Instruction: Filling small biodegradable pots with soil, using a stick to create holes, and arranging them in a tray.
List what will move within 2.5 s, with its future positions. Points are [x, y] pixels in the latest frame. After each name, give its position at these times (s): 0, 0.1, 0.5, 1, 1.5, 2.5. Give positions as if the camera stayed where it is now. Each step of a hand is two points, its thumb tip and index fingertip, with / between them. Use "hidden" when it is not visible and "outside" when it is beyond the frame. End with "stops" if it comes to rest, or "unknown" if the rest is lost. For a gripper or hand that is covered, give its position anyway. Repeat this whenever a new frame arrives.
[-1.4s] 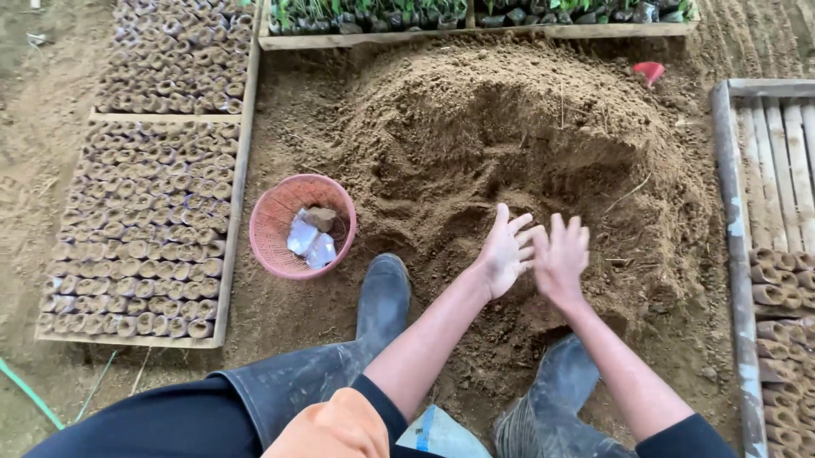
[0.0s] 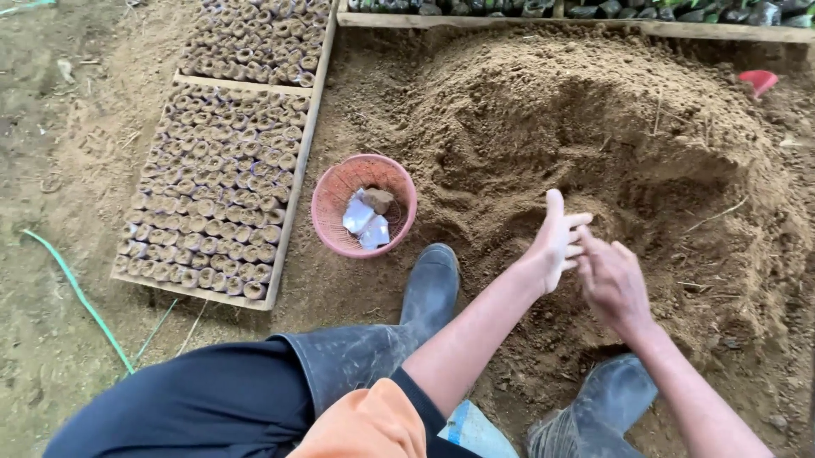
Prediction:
small clear plastic pot bag: [358, 214] [358, 214] [358, 214] [366, 219] [368, 221] [564, 203]
left hand: [551, 188]/[588, 215] [573, 179]/[596, 207] [427, 142]/[414, 153] [371, 212]/[363, 193] [365, 208]/[367, 208] [562, 193]/[568, 200]
right hand: [578, 258]/[579, 227] [578, 247]/[592, 214] [541, 274]/[559, 235] [574, 261]/[569, 233] [574, 262]/[569, 233] [607, 234]/[607, 216]

